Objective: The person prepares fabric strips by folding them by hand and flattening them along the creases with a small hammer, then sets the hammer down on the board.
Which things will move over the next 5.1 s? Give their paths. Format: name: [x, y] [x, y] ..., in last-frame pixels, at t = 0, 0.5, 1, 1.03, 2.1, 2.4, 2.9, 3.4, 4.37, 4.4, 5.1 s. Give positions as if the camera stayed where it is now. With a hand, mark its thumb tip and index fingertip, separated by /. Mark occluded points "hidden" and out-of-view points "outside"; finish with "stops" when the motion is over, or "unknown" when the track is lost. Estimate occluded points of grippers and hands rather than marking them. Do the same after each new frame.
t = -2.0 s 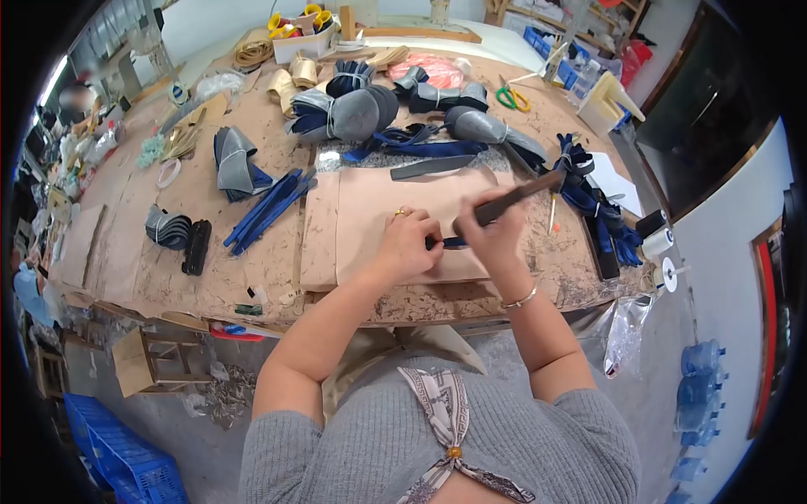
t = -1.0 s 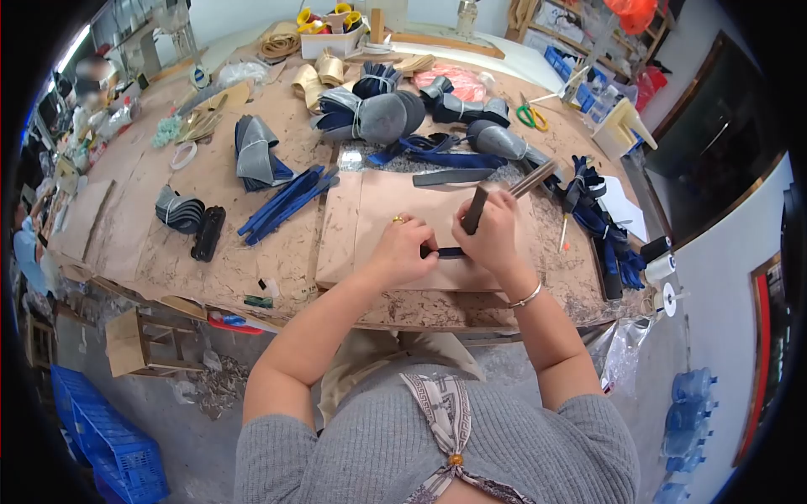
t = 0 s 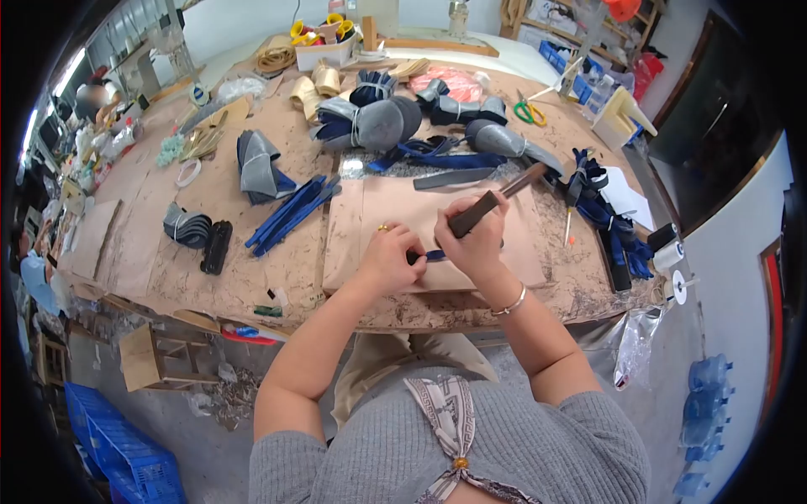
small hammer with wooden handle: [492, 202] [474, 198] [447, 208] [448, 205] [472, 214] [521, 192] [520, 196] [522, 199] [509, 211] [510, 212] [524, 203]
blue and gray fabric strip: [438, 255] [432, 255] [420, 257] [419, 257] [436, 253] [426, 250] hidden hidden hidden hidden hidden
blue and gray fabric strip: [454, 178] [454, 178] [454, 178] [454, 178] [454, 178] [454, 178] [456, 174] [423, 237] [419, 258] stops
left hand: [419, 260]/[415, 256] [411, 262]/[406, 257] [398, 262]/[393, 260] [398, 263]/[392, 260] [423, 269]/[422, 258] [403, 263]/[407, 254] [452, 186]/[460, 175] [433, 236]/[437, 231] [440, 255]/[448, 248] stops
right hand: [438, 217]/[445, 216] [430, 220]/[436, 218] [408, 229]/[414, 228] [410, 226]/[416, 225] [432, 219]/[443, 221] [483, 194]/[492, 195] [483, 198]/[494, 193] [498, 194]/[498, 194] [470, 213]/[475, 214] [471, 213]/[475, 214] [476, 203]/[483, 205]

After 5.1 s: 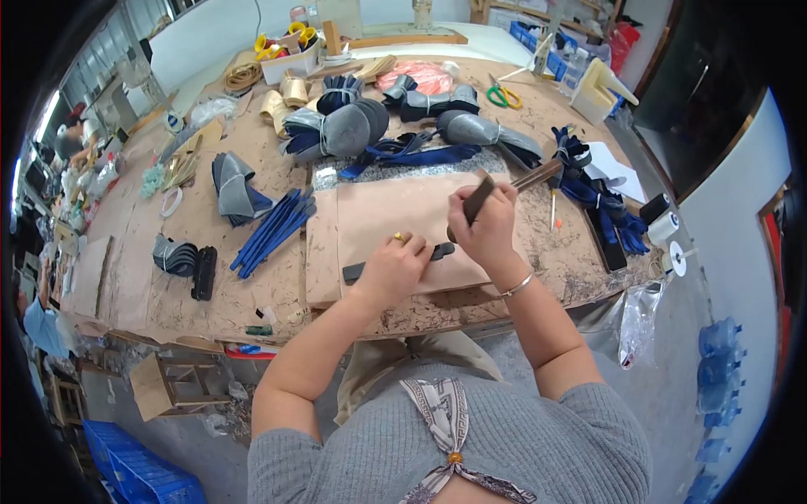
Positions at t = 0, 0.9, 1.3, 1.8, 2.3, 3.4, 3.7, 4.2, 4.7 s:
small hammer with wooden handle: [497, 194] [486, 204] [484, 209] [480, 209] [477, 204] [502, 194] [503, 196] [489, 190] [466, 201]
blue and gray fabric strip: [398, 261] [400, 259] [399, 258] [398, 259] [397, 258] [436, 244] [435, 244] [434, 247] [422, 250]
left hand: [421, 261]/[427, 247] [432, 256]/[428, 250] [432, 255]/[429, 247] [423, 253]/[420, 247] [415, 257]/[412, 252] [438, 247]/[434, 242] [437, 249]/[433, 245] [426, 250]/[423, 245] [415, 253]/[410, 249]
right hand: [446, 200]/[454, 202] [445, 208]/[451, 210] [441, 221]/[448, 222] [441, 216]/[447, 219] [424, 216]/[431, 219] [455, 203]/[468, 196] [454, 210]/[463, 204] [446, 208]/[454, 204] [430, 221]/[437, 217]

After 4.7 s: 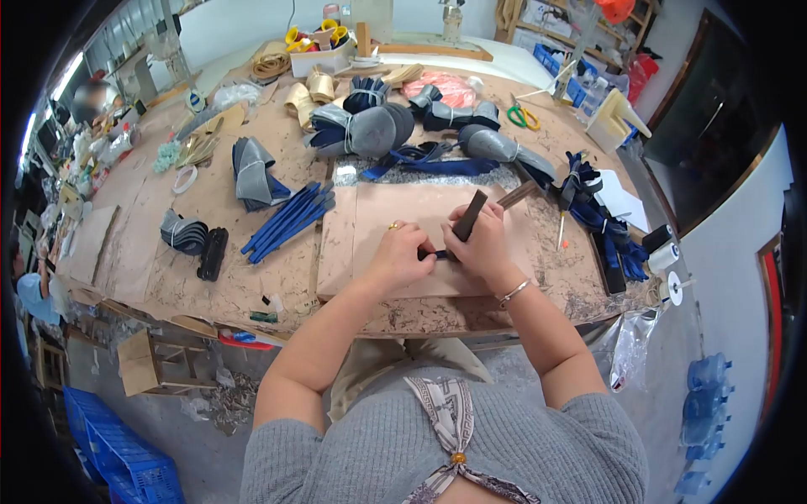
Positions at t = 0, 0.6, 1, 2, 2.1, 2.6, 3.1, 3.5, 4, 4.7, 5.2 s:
small hammer with wooden handle: [484, 212] [473, 205] [475, 206] [446, 214] [456, 209] [435, 218] [411, 222] [459, 211] [515, 237] [529, 268] [528, 262]
blue and gray fabric strip: [438, 255] [427, 258] [423, 258] [419, 259] [421, 258] [419, 260] [429, 259] [441, 264] [426, 249] [444, 255] hidden
left hand: [429, 257]/[424, 253] [416, 261]/[412, 256] [410, 263]/[407, 258] [400, 265]/[398, 260] [400, 265]/[398, 260] [392, 269]/[388, 266] [372, 270]/[369, 264] [364, 303]/[359, 301] [416, 254]/[416, 245] [427, 267]/[431, 254] [454, 183]/[458, 172]
right hand: [448, 228]/[455, 224] [437, 223]/[444, 220] [425, 224]/[433, 223] [410, 231]/[416, 229] [415, 226]/[421, 225] [396, 239]/[403, 238] [368, 247]/[375, 243] [406, 213]/[423, 212] [480, 230]/[493, 228] [490, 263]/[508, 257] [489, 259]/[507, 251]

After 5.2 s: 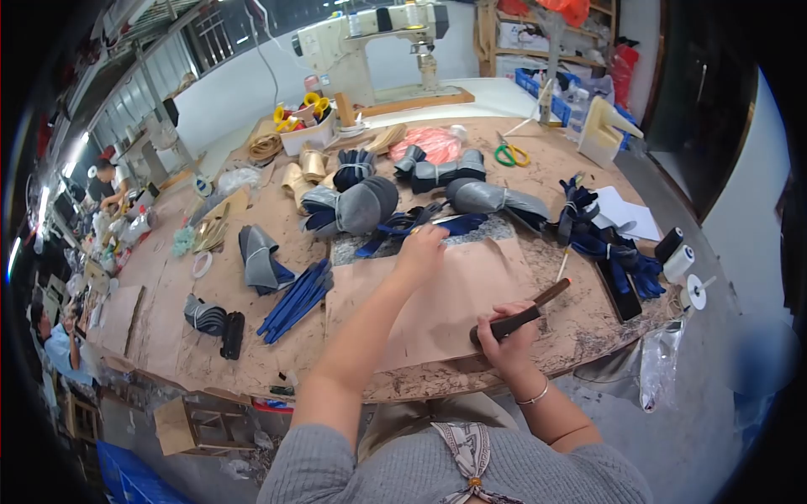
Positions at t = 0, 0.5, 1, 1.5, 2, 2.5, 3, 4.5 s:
small hammer with wooden handle: [520, 316] [522, 315] [489, 304] [493, 304] [490, 301] [490, 293] [487, 289] [498, 298]
blue and gray fabric strip: [435, 231] [424, 273] [405, 339] [409, 335] [407, 340] [408, 340] [411, 339] [418, 336]
left hand: [443, 246]/[445, 235] [445, 278]/[450, 274] [437, 343]/[440, 333] [432, 339]/[439, 330] [427, 341]/[440, 334] [426, 345]/[437, 333] [437, 340]/[443, 329] [452, 334]/[449, 328]
right hand: [480, 320]/[495, 310] [481, 324]/[494, 313] [450, 312]/[457, 310] [454, 313]/[461, 311] [452, 312]/[458, 309] [442, 304]/[448, 304] [447, 294]/[453, 294] [458, 308]/[466, 305]

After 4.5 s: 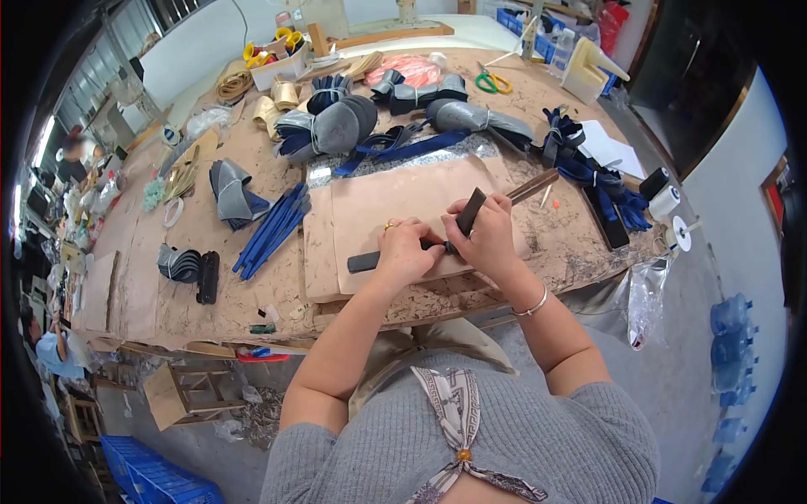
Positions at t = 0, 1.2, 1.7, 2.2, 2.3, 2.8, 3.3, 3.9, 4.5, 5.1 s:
small hammer with wooden handle: [489, 208] [484, 197] [480, 193] [469, 187] [482, 185] [459, 187] [441, 194] [443, 184] [422, 188] [403, 194]
blue and gray fabric strip: [403, 255] [413, 241] [411, 241] [419, 240] [423, 239] [422, 241] [415, 244] [406, 243] [389, 246] [383, 249]
left hand: [439, 251]/[436, 246] [436, 240]/[432, 235] [435, 238]/[431, 234] [426, 240]/[423, 237] [428, 241]/[425, 238] [417, 244]/[413, 241] [407, 247]/[404, 244] [396, 250]/[391, 247] [385, 249]/[379, 246] [379, 252]/[373, 250]
right hand: [447, 219]/[455, 215] [456, 204]/[464, 190] [446, 201]/[451, 192] [437, 204]/[442, 196] [442, 197]/[448, 191] [432, 209]/[436, 199] [415, 211]/[421, 207] [406, 210]/[412, 204] [388, 214]/[395, 212] [372, 220]/[376, 217]

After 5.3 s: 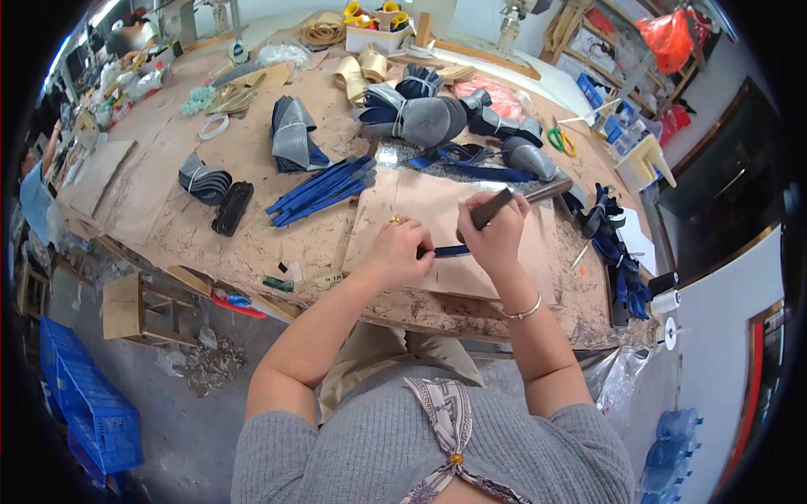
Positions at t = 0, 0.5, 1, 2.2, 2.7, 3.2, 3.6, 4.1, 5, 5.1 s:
small hammer with wooden handle: [508, 203] [484, 205] [463, 213] [532, 238] [549, 249] [547, 249] [548, 251] [556, 256] [539, 246] [539, 245]
blue and gray fabric strip: [446, 251] [440, 253] [450, 252] [461, 253] [359, 187] stops
blue and gray fabric strip: hidden hidden hidden hidden hidden [488, 178] [506, 160] [449, 250] [440, 263] [438, 261]
left hand: [428, 254]/[423, 251] [418, 258]/[414, 255] [408, 261]/[404, 257] [452, 258]/[458, 248] [361, 198]/[365, 175] [510, 178]/[516, 170] [509, 164]/[515, 160] [461, 269]/[462, 264] [469, 264]/[472, 254] [466, 261]/[470, 255]
right hand: [461, 210]/[468, 210] [439, 217]/[446, 217] [420, 227]/[425, 225] [497, 228]/[508, 227] [512, 243]/[531, 232] [510, 243]/[531, 231] [511, 243]/[531, 233] [526, 250]/[535, 244] [501, 239]/[508, 238] [501, 239]/[507, 239]

